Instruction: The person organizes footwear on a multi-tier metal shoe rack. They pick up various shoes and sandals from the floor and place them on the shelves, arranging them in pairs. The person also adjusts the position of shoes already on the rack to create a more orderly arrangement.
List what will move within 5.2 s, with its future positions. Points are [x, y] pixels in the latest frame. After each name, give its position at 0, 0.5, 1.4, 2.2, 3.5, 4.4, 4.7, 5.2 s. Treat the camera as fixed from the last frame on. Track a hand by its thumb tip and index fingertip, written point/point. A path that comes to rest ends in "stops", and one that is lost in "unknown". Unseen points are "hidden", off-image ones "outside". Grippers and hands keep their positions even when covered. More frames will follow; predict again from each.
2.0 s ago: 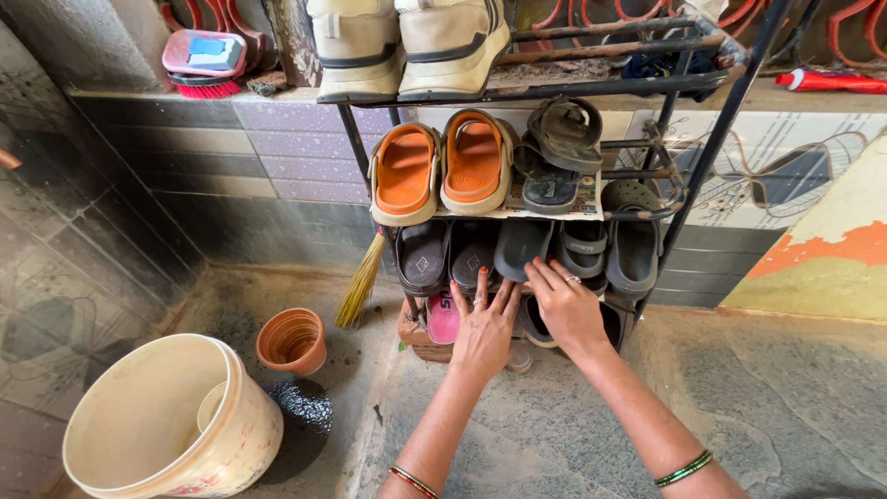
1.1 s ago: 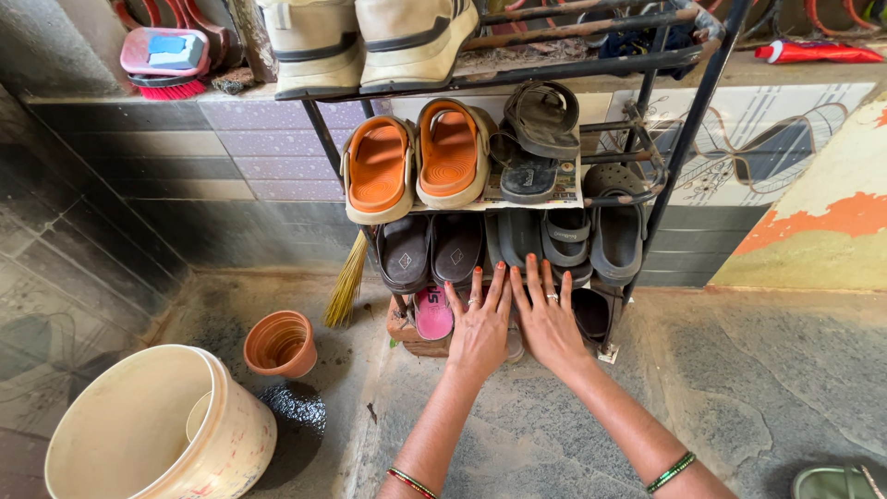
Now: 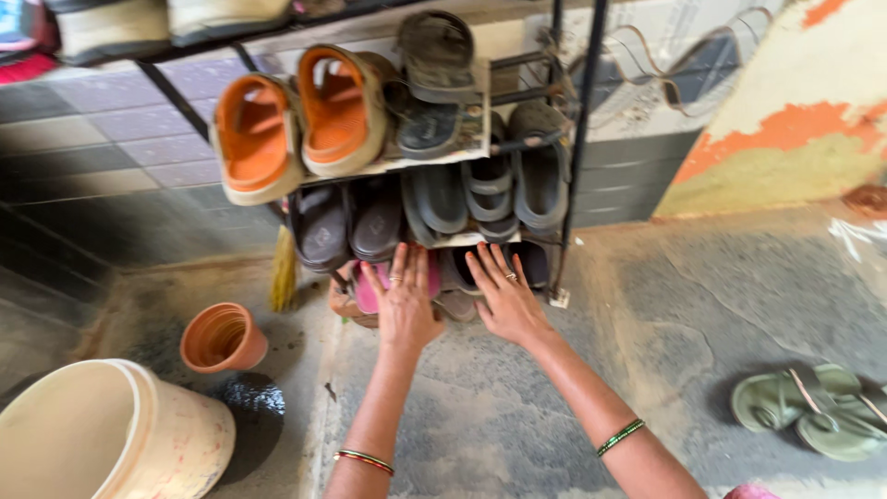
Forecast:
beige thong sandal: [455, 305] [455, 305] [455, 305] [421, 334] [424, 349] [409, 376] [381, 387] [371, 274]
beige thong sandal: hidden hidden hidden [469, 326] [469, 352] [460, 364] [475, 371] [561, 192]
left hand: [434, 319]/[418, 249] [432, 317]/[420, 254] [431, 449]/[424, 396] [432, 450]/[423, 390] [466, 394]/[412, 378] [398, 379]/[396, 389] [354, 361]/[325, 367] [310, 323]/[321, 301]
right hand: [477, 299]/[472, 249] [612, 304]/[605, 293] [471, 317]/[479, 301] [446, 367]/[436, 330] [477, 403]/[506, 365] [470, 368]/[486, 382] [499, 342]/[512, 351] [661, 240]/[643, 227]

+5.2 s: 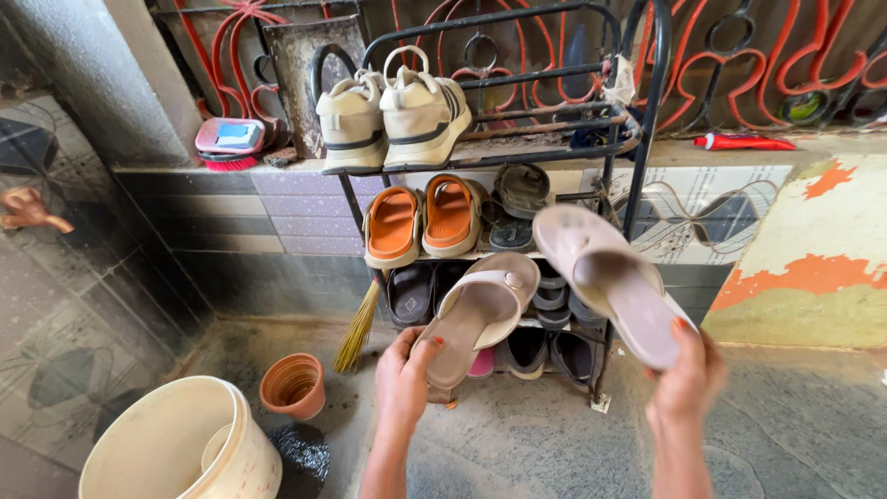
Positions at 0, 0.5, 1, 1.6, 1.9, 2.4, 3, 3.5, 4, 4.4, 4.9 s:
beige thong sandal: [478, 313] [503, 331] [521, 318] [530, 309] [559, 242] [590, 191] [593, 180] [582, 183] [592, 186] stops
beige thong sandal: [610, 281] [593, 223] [590, 213] [590, 206] [608, 216] [616, 233] [616, 233] [606, 233] stops
left hand: [432, 340]/[434, 332] [461, 355]/[465, 352] [481, 356]/[492, 350] [484, 357]/[495, 347] [532, 289]/[543, 288] [594, 204]/[567, 216] [604, 229]/[576, 195] [584, 237]/[549, 202] [580, 247]/[558, 220] [566, 280]/[564, 241] [569, 291]/[572, 258]
right hand: [683, 324]/[672, 317] [615, 243]/[612, 252] [603, 261]/[617, 238] [598, 278]/[602, 239] [599, 273]/[601, 241] [604, 277]/[607, 248] [600, 287]/[606, 246] [605, 279]/[601, 244] [613, 264]/[625, 242] [607, 268]/[633, 222] [607, 259]/[625, 223]

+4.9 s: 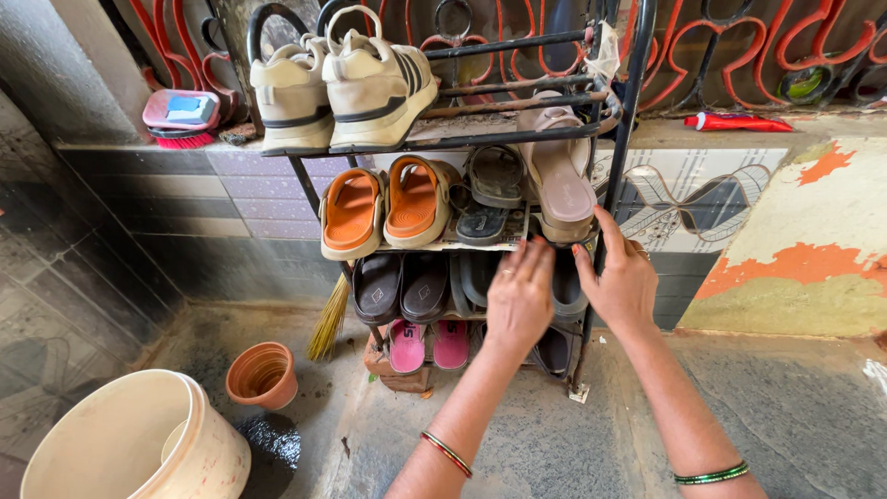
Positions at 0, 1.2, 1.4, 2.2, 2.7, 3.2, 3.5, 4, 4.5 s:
beige thong sandal: [560, 166] [550, 159] [559, 180] [498, 144] [444, 91] [446, 97] [446, 97] [448, 87] [455, 87]
beige thong sandal: [565, 229] [486, 212] [486, 212] [486, 212] [486, 212] [486, 212] [486, 212] hidden hidden
left hand: [540, 282]/[544, 246] [538, 295]/[522, 242] [540, 297]/[524, 242] [543, 307]/[529, 253] [551, 295]/[542, 263] [535, 318]/[522, 246] [488, 259]/[466, 219] [432, 149]/[448, 98] [471, 133]/[470, 96]
right hand: [579, 247]/[599, 209] [544, 215]/[570, 188] [553, 238]/[579, 212] [490, 215]/[543, 189] [419, 142]/[437, 108] [540, 171]/[533, 119] [548, 173]/[535, 117] [543, 183]/[531, 124] [538, 189]/[531, 124]

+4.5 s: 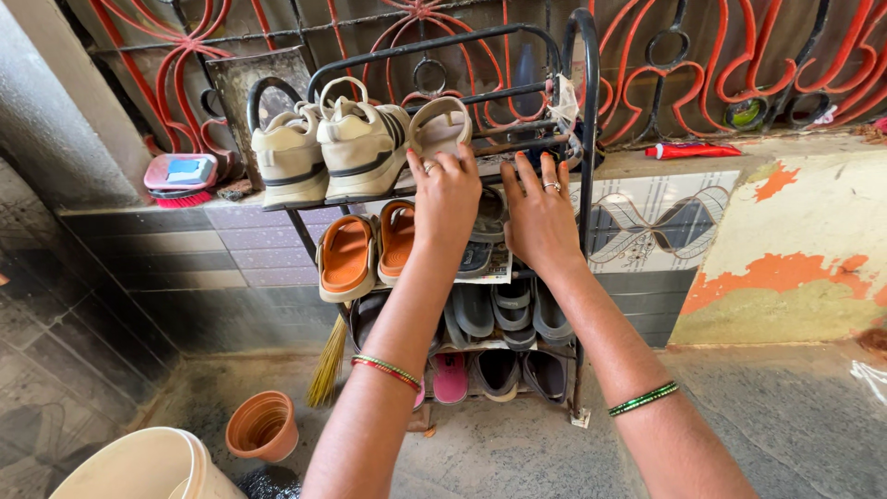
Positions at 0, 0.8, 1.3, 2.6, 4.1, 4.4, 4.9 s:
beige thong sandal: hidden hidden [538, 225] [582, 298] [534, 123] [535, 124] [555, 119]
left hand: [457, 174]/[454, 143] [497, 245]/[487, 169] [490, 232]/[485, 166] [484, 232]/[487, 168] [495, 244]/[486, 170] [492, 243]/[484, 171] [477, 191]/[475, 168]
right hand: [519, 219]/[508, 164] [522, 225]/[509, 164] [528, 262]/[551, 241] [591, 343]/[618, 327] [524, 157]/[549, 136] [526, 176]/[537, 145] [525, 220]/[511, 174]

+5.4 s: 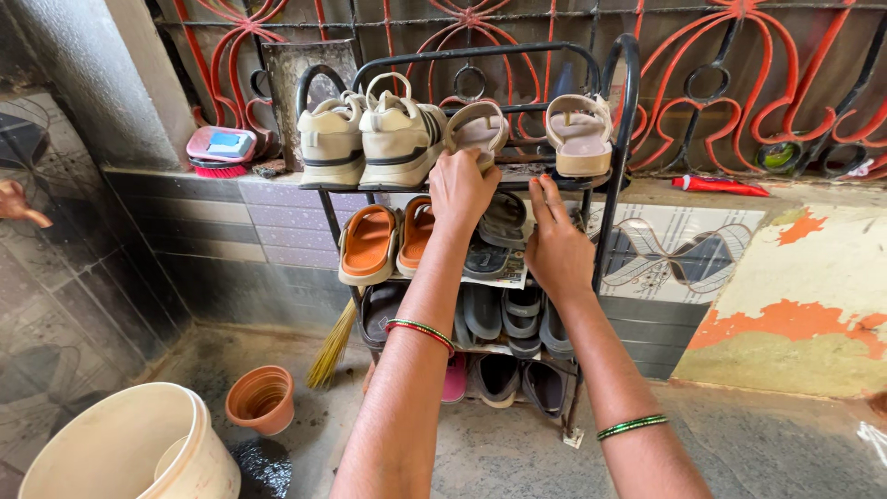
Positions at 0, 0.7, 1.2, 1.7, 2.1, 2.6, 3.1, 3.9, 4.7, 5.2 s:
beige thong sandal: [475, 136] [518, 134] [527, 134] [528, 139] [526, 136] [513, 130] [523, 136] stops
left hand: [496, 171]/[479, 153] [550, 166]/[539, 162] [564, 163]/[551, 150] [551, 201]/[514, 162] [550, 190]/[515, 139] [533, 169]/[520, 157] [509, 198]/[508, 164] [485, 225]/[503, 169] [434, 255]/[413, 200] [411, 254]/[374, 202]
right hand: [543, 232]/[534, 182] [537, 237]/[536, 196] [522, 237]/[542, 230] [523, 236]/[549, 195] [522, 235]/[544, 191] [511, 235]/[548, 178] [529, 233]/[551, 172] [512, 229]/[532, 170] [493, 231]/[526, 186] [457, 216]/[504, 198]

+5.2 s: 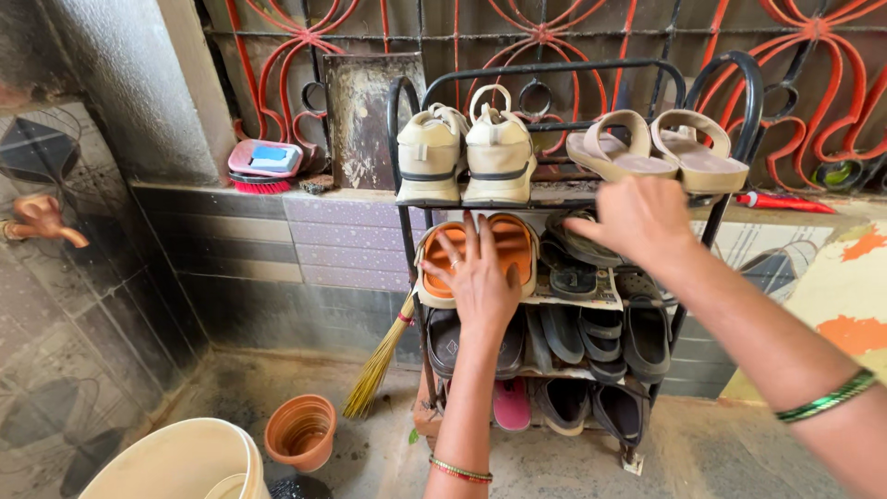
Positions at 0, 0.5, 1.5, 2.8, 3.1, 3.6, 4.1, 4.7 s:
white sneaker with dark stripes: [499, 155] [489, 155] [507, 174] [510, 350] [496, 479] hidden hidden hidden
stacked pair of dark sandals: [577, 258] [577, 258] [577, 258] [577, 258] [577, 258] [575, 245] [627, 285] [568, 497]
left hand: [514, 270]/[477, 215] [495, 267]/[447, 209] [510, 271]/[484, 220] [507, 327]/[470, 272] [495, 319]/[482, 285] [521, 303]/[502, 272] [527, 297]/[505, 280] [520, 302]/[505, 281]
right hand: [571, 229]/[621, 210] [480, 219]/[503, 106] [511, 278]/[520, 212] [541, 417]/[526, 407] [562, 288]/[565, 258] [557, 278]/[580, 260] [655, 337]/[676, 301] outside/[601, 496]

